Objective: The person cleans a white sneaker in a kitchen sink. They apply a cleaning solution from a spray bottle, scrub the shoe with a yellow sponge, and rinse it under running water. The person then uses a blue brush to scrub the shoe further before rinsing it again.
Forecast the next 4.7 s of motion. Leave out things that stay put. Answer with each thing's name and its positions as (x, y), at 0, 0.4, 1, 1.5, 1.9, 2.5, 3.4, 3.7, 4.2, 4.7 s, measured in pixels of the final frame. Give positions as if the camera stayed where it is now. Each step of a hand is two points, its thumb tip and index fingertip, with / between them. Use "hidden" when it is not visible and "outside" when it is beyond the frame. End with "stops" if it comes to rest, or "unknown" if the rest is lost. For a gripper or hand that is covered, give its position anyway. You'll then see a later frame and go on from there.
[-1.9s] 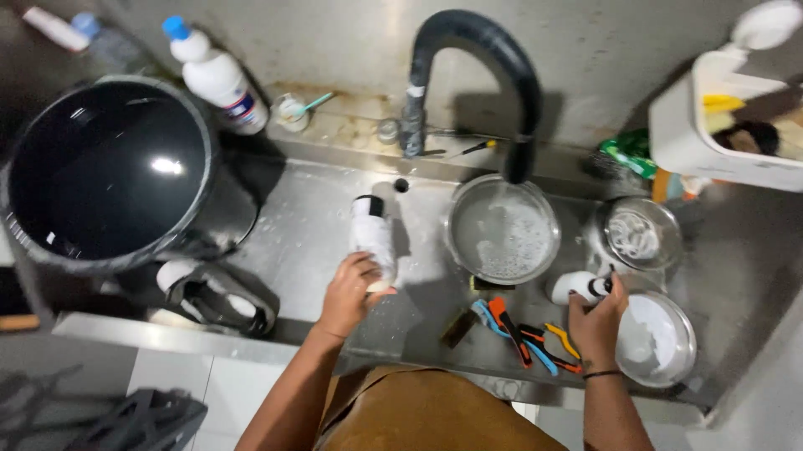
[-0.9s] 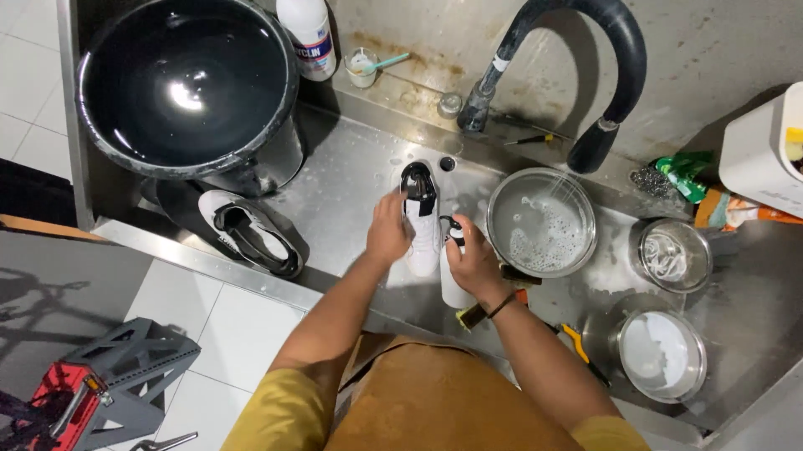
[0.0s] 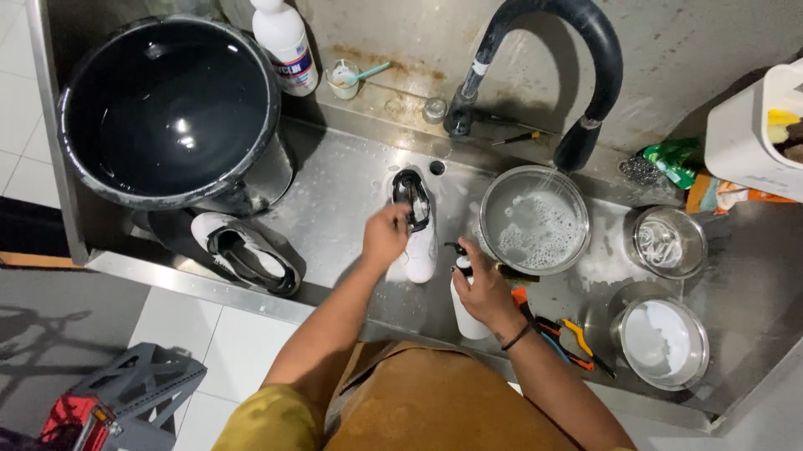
white sneaker with black collar: (415, 225) (419, 228) (410, 215) (393, 241) (357, 209) (375, 234) (377, 236) (378, 229) (386, 221) (376, 219)
white spray bottle with black pump: (469, 298) (472, 285) (475, 260) (459, 254) (564, 243) (615, 283) stops
yellow and black sponge: (517, 274) (517, 274) (517, 274) (517, 274) (517, 274) (517, 274) (517, 274) (517, 274) (523, 302) (520, 228)
scrub brush with yellow bristles: (477, 313) (477, 313) (477, 313) (477, 313) (477, 313) (477, 313) (511, 302) (517, 299) (527, 294) (536, 289)
left hand: (400, 213)/(409, 211) (426, 194)/(420, 194) (402, 209)/(411, 219) (412, 289)/(410, 290) (349, 224)/(356, 210) (348, 218)/(349, 223) (367, 229)/(353, 228) (362, 226)/(354, 232) (373, 223)/(370, 209) (375, 238)/(364, 210)
right hand: (457, 270)/(460, 239) (470, 259)/(480, 229) (460, 227)/(464, 189) (416, 222)/(408, 185) (585, 242)/(636, 195) (614, 291)/(660, 284) (528, 302)/(521, 290) (519, 283)/(552, 284) (512, 308)/(535, 290) (509, 224)/(522, 220)

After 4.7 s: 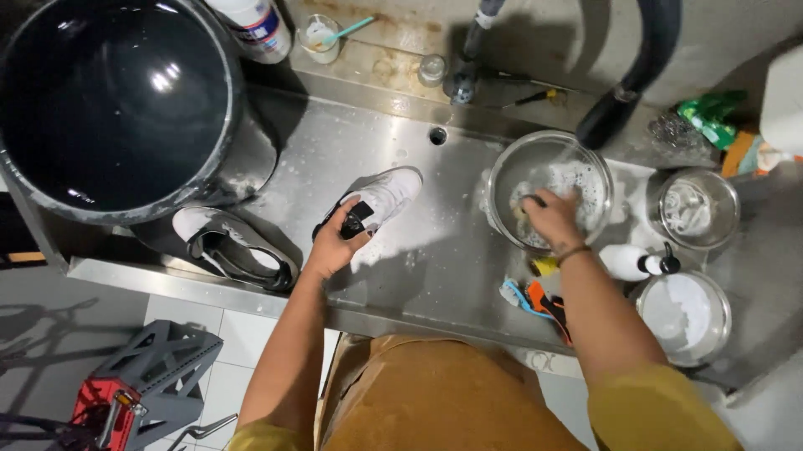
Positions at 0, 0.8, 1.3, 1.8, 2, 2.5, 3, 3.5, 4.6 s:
yellow and black sponge: (532, 204) (539, 216) (532, 188) (559, 206) (551, 200) (551, 178) (515, 171) (499, 195) (400, 194)
left hand: (372, 229)/(357, 196) (356, 213)/(358, 225) (363, 263)/(333, 199) (448, 273)/(483, 290) (448, 236)/(467, 228) (458, 207)/(475, 200) (460, 194)/(483, 175) (355, 202)/(335, 207) (353, 216)/(354, 204)
right hand: (520, 201)/(534, 193) (522, 227)/(539, 209) (516, 192)/(534, 180) (555, 205)/(568, 199) (550, 191)/(558, 192) (536, 189)/(560, 171) (502, 174)/(526, 154) (495, 201)/(503, 180) (394, 193)/(401, 185)

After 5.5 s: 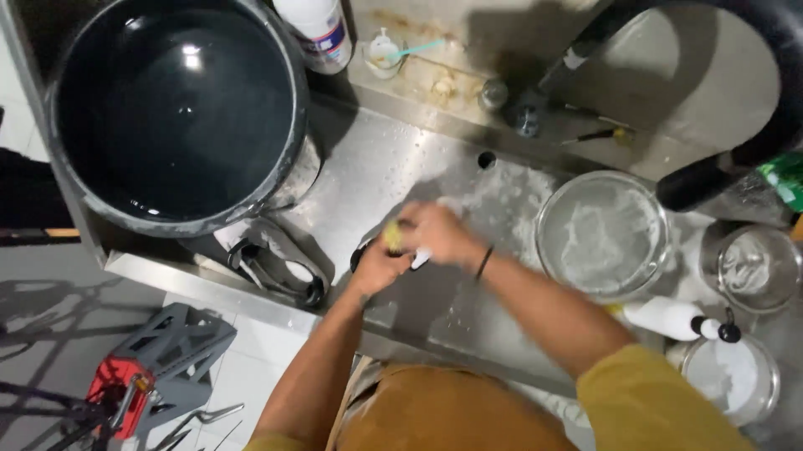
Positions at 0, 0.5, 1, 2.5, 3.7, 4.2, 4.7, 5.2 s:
white sneaker with black collar: (399, 247) (413, 235) (411, 235) (408, 241) (427, 248) (420, 249) stops
yellow and black sponge: (398, 234) (486, 202) (424, 241) (429, 230) (486, 221) (476, 219) (453, 223) (542, 237)
left hand: (410, 258)/(406, 241) (411, 257)/(391, 227) (427, 268)/(406, 216) (428, 271)/(402, 223) (429, 278)/(412, 248) (419, 275)/(400, 247) (427, 277)/(396, 238) (406, 253)/(399, 258)
right hand: (394, 238)/(397, 224) (473, 213)/(484, 194) (417, 255)/(424, 231) (429, 229)/(429, 228) (460, 234)/(474, 225) (466, 221)/(478, 212) (446, 226)/(457, 213) (538, 241)/(550, 227)

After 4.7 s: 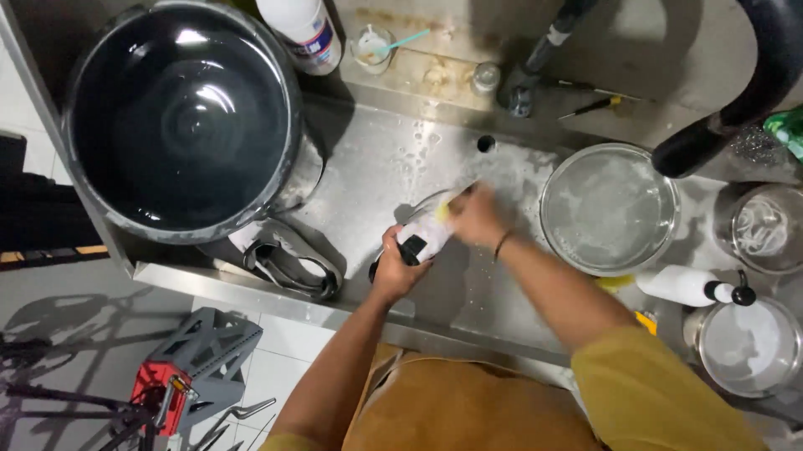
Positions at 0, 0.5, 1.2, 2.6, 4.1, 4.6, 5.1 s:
yellow and black sponge: (453, 207) (541, 211) (409, 241) (447, 222) (471, 209) (476, 196) (505, 222)
left hand: (432, 261)/(399, 227) (411, 241)/(405, 246) (409, 253)/(415, 243) (417, 258)/(411, 236) (437, 264)/(448, 241) (440, 264)/(450, 237) (449, 216)/(440, 210)
right hand: (446, 210)/(456, 196) (537, 216)/(548, 201) (401, 256)/(408, 227) (432, 232)/(442, 223) (455, 213)/(472, 199) (464, 205)/(477, 186) (493, 231)/(505, 221)

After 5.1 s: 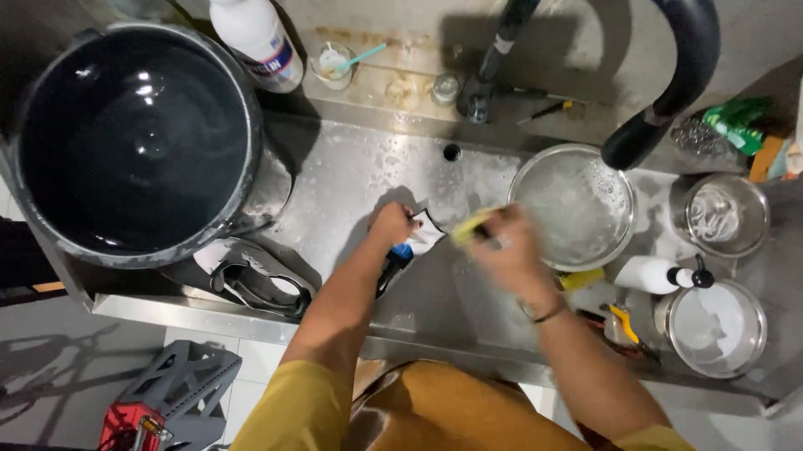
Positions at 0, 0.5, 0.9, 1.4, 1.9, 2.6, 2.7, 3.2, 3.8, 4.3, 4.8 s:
white sneaker with black collar: (404, 251) (398, 253) (393, 259) (408, 248) (400, 262) (406, 264) (407, 262) (387, 268) (388, 268) (380, 280) (411, 261)
yellow and black sponge: (474, 228) (430, 222) (407, 225) (558, 212) (423, 212) (537, 210) (548, 217) (472, 234) (439, 228) (393, 267) (541, 208)
left hand: (422, 228)/(413, 222) (417, 224)/(406, 222) (404, 236)/(399, 237) (412, 214)/(405, 218) (407, 216)/(408, 227) (421, 231)/(419, 225) (417, 230)/(422, 231) (396, 236)/(401, 231) (371, 303)/(378, 295) (370, 302)/(369, 304) (390, 281)/(391, 271)
right hand: (464, 237)/(474, 227) (424, 227)/(433, 213) (389, 245)/(396, 227) (540, 210)/(561, 201) (411, 219)/(420, 217) (518, 214)/(536, 205) (534, 217)/(558, 208) (460, 251)/(472, 229) (419, 246)/(429, 227) (396, 241)/(401, 241) (522, 216)/(540, 201)

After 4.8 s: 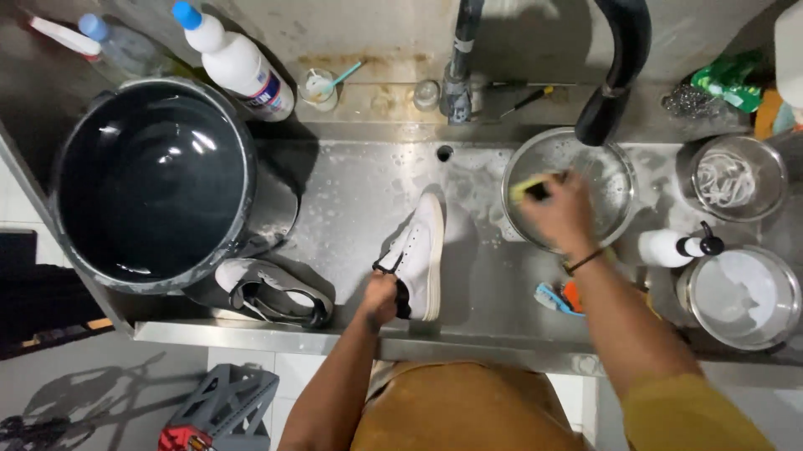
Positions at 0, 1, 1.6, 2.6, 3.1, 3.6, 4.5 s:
white sneaker with black collar: (417, 257) (427, 253) (428, 243) (427, 245) (419, 246) (409, 235) (404, 233)
yellow and black sponge: (533, 189) (421, 218) (437, 192) (426, 195) (419, 201) (563, 190) (438, 175)
left hand: (398, 278)/(399, 269) (415, 276)/(416, 262) (411, 263)/(416, 271) (423, 258)/(417, 261) (406, 268)/(410, 259) (429, 273)/(431, 279) (379, 280)/(373, 248)
right hand: (515, 199)/(532, 182) (417, 249)/(415, 235) (422, 229)/(425, 216) (424, 211)/(423, 193) (415, 250)/(406, 226) (533, 206)/(562, 187) (412, 195)/(430, 172)

